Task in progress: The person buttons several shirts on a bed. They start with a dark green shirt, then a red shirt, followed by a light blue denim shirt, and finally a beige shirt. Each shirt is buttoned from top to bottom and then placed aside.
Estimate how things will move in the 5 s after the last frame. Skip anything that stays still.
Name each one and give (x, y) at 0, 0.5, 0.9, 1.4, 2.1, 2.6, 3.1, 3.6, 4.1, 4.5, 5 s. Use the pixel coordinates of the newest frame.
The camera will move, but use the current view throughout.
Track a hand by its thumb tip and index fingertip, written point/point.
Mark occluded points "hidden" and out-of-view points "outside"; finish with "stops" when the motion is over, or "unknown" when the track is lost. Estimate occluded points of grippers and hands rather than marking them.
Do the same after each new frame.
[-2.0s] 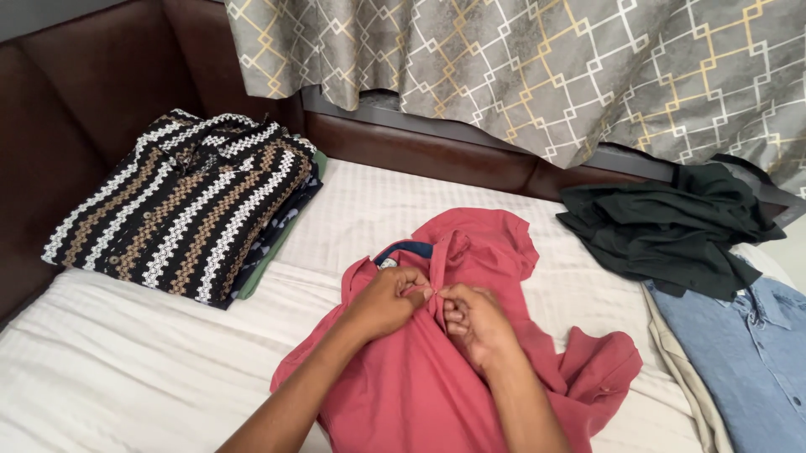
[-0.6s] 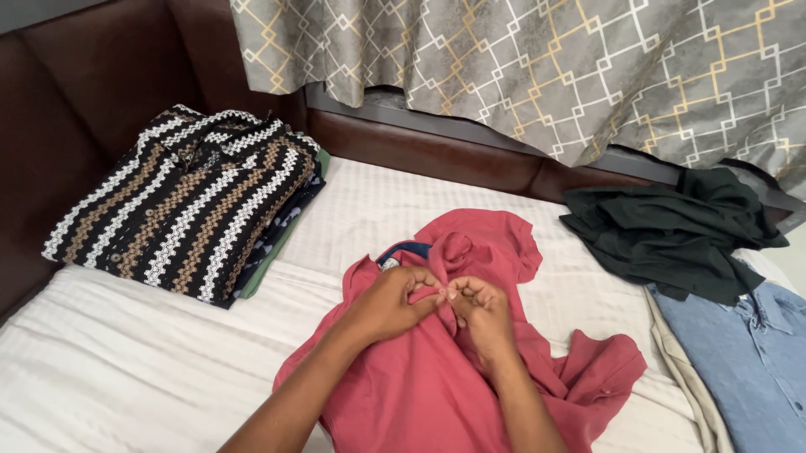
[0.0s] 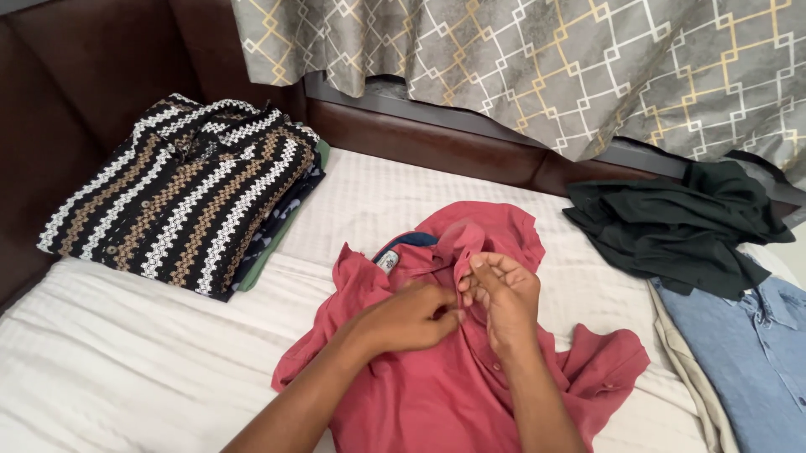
left hand: (453, 316)/(451, 313) (449, 275)/(445, 288) (441, 279)/(446, 281) (441, 287)/(439, 286) (420, 289)/(431, 282) (468, 321)/(449, 325) (449, 282)/(440, 289) (445, 293)/(448, 289) (452, 291)/(449, 292) (445, 284)/(452, 286) (462, 295)/(460, 296)
right hand: (477, 260)/(472, 260) (453, 293)/(451, 287) (454, 277)/(457, 273) (457, 288)/(459, 288) (476, 274)/(469, 275) (474, 266)/(466, 267) (451, 294)/(449, 295) (456, 292)/(456, 295) (465, 287)/(461, 293) (467, 279)/(463, 282) (482, 260)/(474, 268)

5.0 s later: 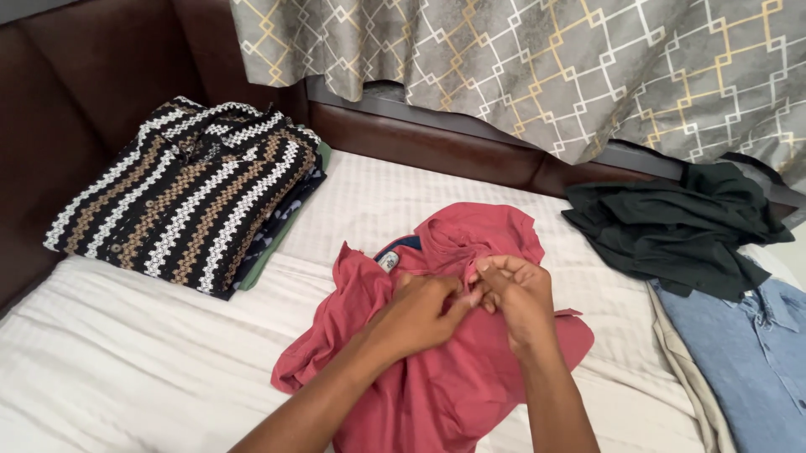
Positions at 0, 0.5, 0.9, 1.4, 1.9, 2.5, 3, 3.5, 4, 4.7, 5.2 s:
red shirt: (433, 331) (433, 330) (430, 327) (427, 326) (425, 324) (423, 323) (408, 308) (414, 317) (416, 317) (408, 319) (410, 320)
left hand: (464, 297)/(462, 298) (452, 344)/(441, 332) (445, 288)/(456, 290) (437, 288)/(450, 279) (456, 295)/(452, 300) (449, 303)/(456, 302) (378, 234)/(387, 231) (401, 299)/(398, 300) (402, 278)/(395, 283) (445, 290)/(434, 290) (442, 294)/(447, 296)
right hand: (484, 263)/(476, 270) (494, 259)/(488, 261) (469, 288)/(466, 290) (469, 300)/(469, 299) (469, 281)/(464, 285) (463, 304)/(458, 306) (531, 246)/(523, 249) (451, 279)/(463, 266) (455, 276)/(459, 270) (459, 281)/(455, 290) (473, 272)/(472, 277)

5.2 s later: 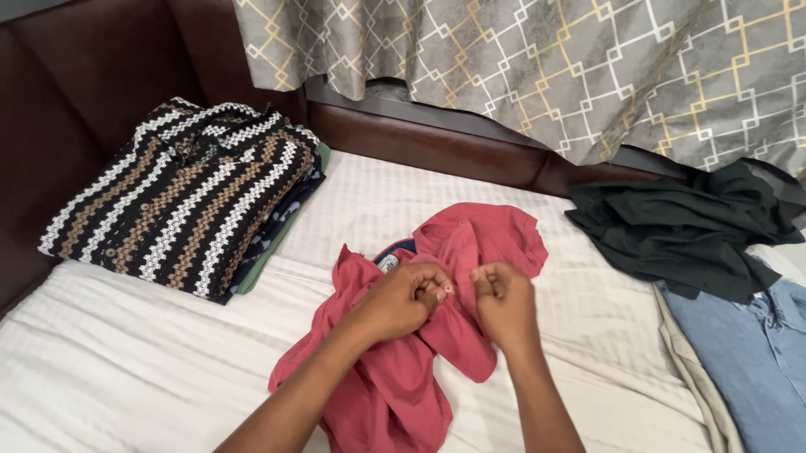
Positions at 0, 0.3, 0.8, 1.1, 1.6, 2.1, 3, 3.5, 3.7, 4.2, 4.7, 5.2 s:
red shirt: (411, 322) (420, 318) (427, 321) (448, 307) (549, 257) (711, 201) (693, 221) stops
light blue denim shirt: (756, 367) (756, 367) (756, 367) (756, 367) (756, 367) (756, 367) (740, 363) (737, 345) (739, 346) (775, 347) outside (491, 252)
left hand: (444, 296)/(448, 298) (400, 298)/(347, 268) (431, 318)/(456, 290) (457, 322)/(453, 236) (512, 307)/(520, 286) (680, 234)/(699, 194) outside/(767, 421) (746, 383)/(712, 376) (762, 400)/(723, 396) (768, 436)/(768, 416) (682, 271)/(722, 280) (386, 154)/(438, 145)
right hand: (475, 273)/(474, 278) (446, 296)/(483, 247) (424, 323)/(445, 256) (484, 284)/(489, 265) (587, 239)/(572, 224) (793, 172)/outside outside outside outside/(804, 393) outside outside (620, 313)/(615, 268)

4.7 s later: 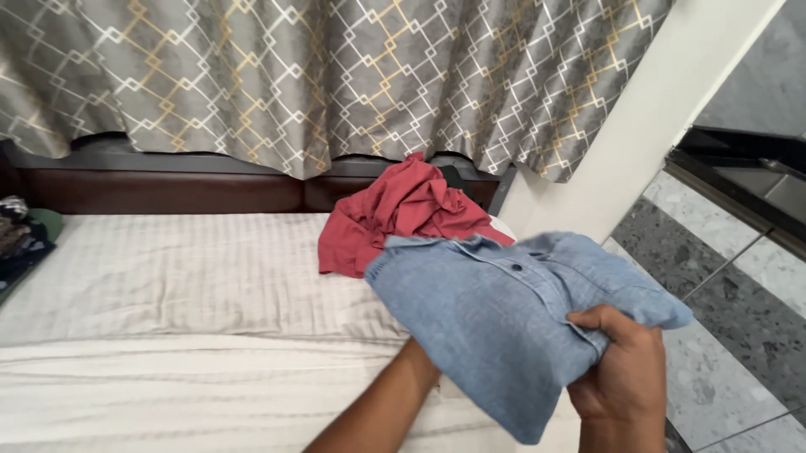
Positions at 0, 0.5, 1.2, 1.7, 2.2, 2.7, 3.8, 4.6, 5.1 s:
light blue denim shirt: (516, 315) (267, 292) (269, 347) (267, 359) (262, 364) (260, 366) (262, 365) (242, 369) (252, 367)
left hand: (411, 260)/(441, 257) (84, 232)/(150, 210) (118, 344)/(114, 322) (185, 370)/(180, 351) (168, 362)/(166, 351) (180, 365)/(185, 367) (219, 369)/(215, 362) (227, 388)/(211, 362) (105, 348)/(87, 351)
right hand: (579, 313)/(585, 272) (351, 309)/(346, 273) (337, 337)/(337, 326) (339, 337)/(364, 326) (209, 375)/(216, 358) (214, 360)/(215, 355) (245, 348)/(248, 357) (293, 314)/(300, 310) (252, 341)/(265, 319)

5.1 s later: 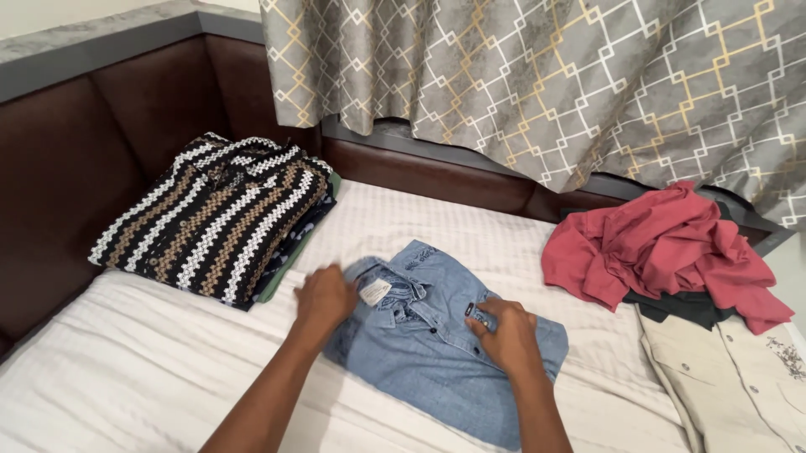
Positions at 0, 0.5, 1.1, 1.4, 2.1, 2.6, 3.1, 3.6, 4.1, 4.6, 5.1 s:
light blue denim shirt: (443, 341) (472, 349) (507, 242) (495, 242) (491, 283) (413, 330) (416, 325) (410, 329) (416, 334) stops
left hand: (356, 286)/(341, 284) (448, 268)/(439, 269) (392, 142)/(408, 123) (407, 104)/(412, 101) (318, 202)/(320, 218) (345, 277)/(350, 258) (337, 264)/(331, 249) (326, 229)/(334, 214) (360, 281)/(361, 263) (374, 291)/(380, 276) (392, 285)/(388, 283)
right hand: (469, 323)/(481, 306) (482, 318)/(470, 296) (703, 178)/(674, 157) (705, 264)/(658, 242) (572, 126)/(575, 107) (411, 316)/(440, 283) (446, 307)/(442, 300) (454, 350)/(455, 343) (430, 321)/(409, 305) (410, 328)/(418, 327) (392, 305)/(397, 300)

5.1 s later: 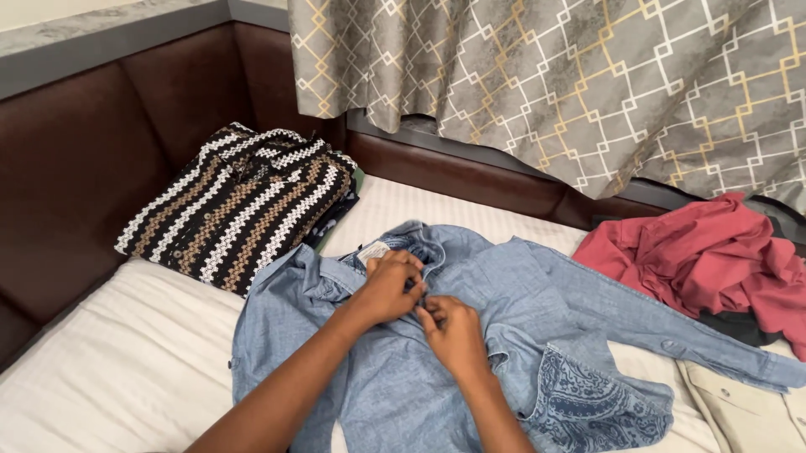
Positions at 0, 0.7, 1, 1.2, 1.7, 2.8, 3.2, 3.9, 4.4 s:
left hand: (421, 290)/(416, 287) (419, 299)/(421, 291) (426, 304)/(422, 296) (427, 303)/(428, 297) (415, 293)/(427, 290) (413, 313)/(421, 305) (445, 335)/(428, 315) (439, 323)/(433, 311) (432, 309)/(429, 310)
right hand: (421, 310)/(426, 305) (431, 305)/(432, 307) (435, 305)/(434, 304) (440, 303)/(437, 306) (450, 298)/(445, 301) (448, 316)/(449, 314) (451, 310)/(450, 319) (452, 318)/(453, 324) (452, 315)/(447, 316)

